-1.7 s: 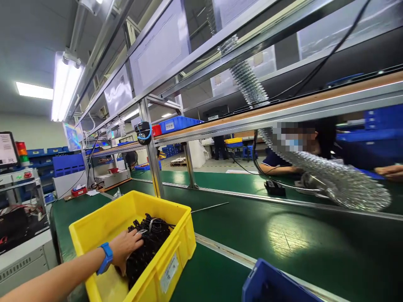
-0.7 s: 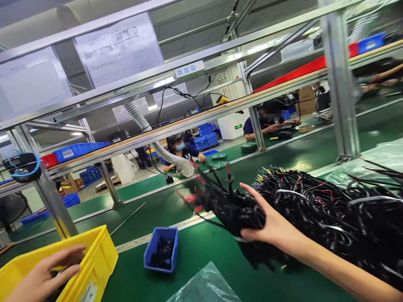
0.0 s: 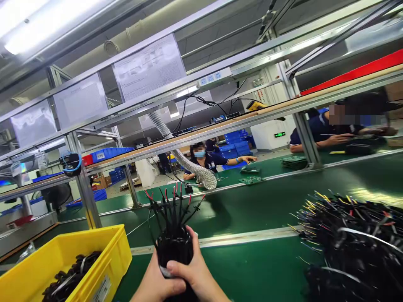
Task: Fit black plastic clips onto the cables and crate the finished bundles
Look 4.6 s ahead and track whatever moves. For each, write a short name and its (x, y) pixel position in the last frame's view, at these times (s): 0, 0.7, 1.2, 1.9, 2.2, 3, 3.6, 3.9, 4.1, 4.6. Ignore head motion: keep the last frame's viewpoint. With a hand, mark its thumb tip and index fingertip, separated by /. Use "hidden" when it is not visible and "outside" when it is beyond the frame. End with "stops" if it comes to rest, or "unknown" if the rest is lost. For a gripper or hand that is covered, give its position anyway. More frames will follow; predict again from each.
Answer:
bundle of black cables with red tips: (174, 245) (175, 253) (173, 256) (170, 262) (170, 263) (203, 275) outside outside outside outside
left hand: (184, 290)/(175, 237) (199, 294)/(185, 245) (196, 284)/(182, 243) (181, 258)/(180, 245) (186, 263)/(180, 245) (150, 295)/(153, 249) outside/(215, 301) outside/(213, 296) (211, 299)/(209, 288) (200, 276)/(201, 265)
right hand: (170, 266)/(185, 225) (173, 276)/(187, 234) (170, 276)/(185, 236) (172, 288)/(178, 241) (172, 286)/(178, 240) outside/(200, 240) outside/(240, 265) outside/(219, 264) (224, 297)/outside (225, 300)/outside

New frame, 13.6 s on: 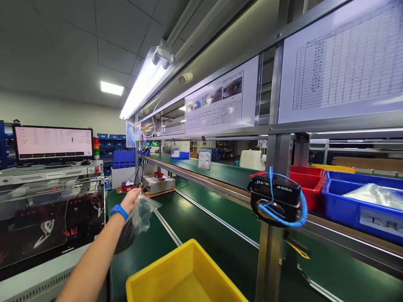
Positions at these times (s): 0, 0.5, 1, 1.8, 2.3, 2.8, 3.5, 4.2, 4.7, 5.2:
clear plastic bag of black clips: (132, 223) outside hidden hidden hidden hidden hidden hidden hidden hidden
left hand: (145, 189)/(145, 190) (176, 207)/(174, 221) unknown

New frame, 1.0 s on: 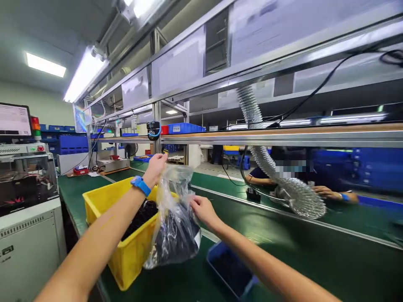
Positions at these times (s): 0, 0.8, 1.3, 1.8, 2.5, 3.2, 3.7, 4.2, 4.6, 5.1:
clear plastic bag of black clips: (173, 225) (191, 256) (186, 249) (187, 256) (189, 247) (192, 248) (192, 249) (193, 246) (197, 246) (190, 246)
left hand: (168, 156)/(169, 160) (199, 271)/(197, 253) (187, 273)/(188, 247) (187, 257)/(186, 254) (179, 242)/(184, 243) (184, 268)/(187, 268) (190, 261)/(191, 263) (184, 261)/(183, 267) (187, 242)/(189, 238) (176, 228)/(181, 220)
right hand: (187, 203)/(189, 209) outside unknown

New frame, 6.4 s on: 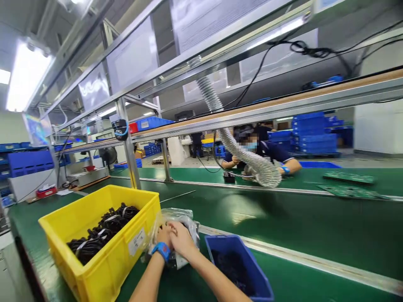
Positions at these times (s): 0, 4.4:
clear plastic bag of black clips: (176, 237) (175, 248)
right hand: (172, 231)/(169, 227) (241, 221)/(235, 215)

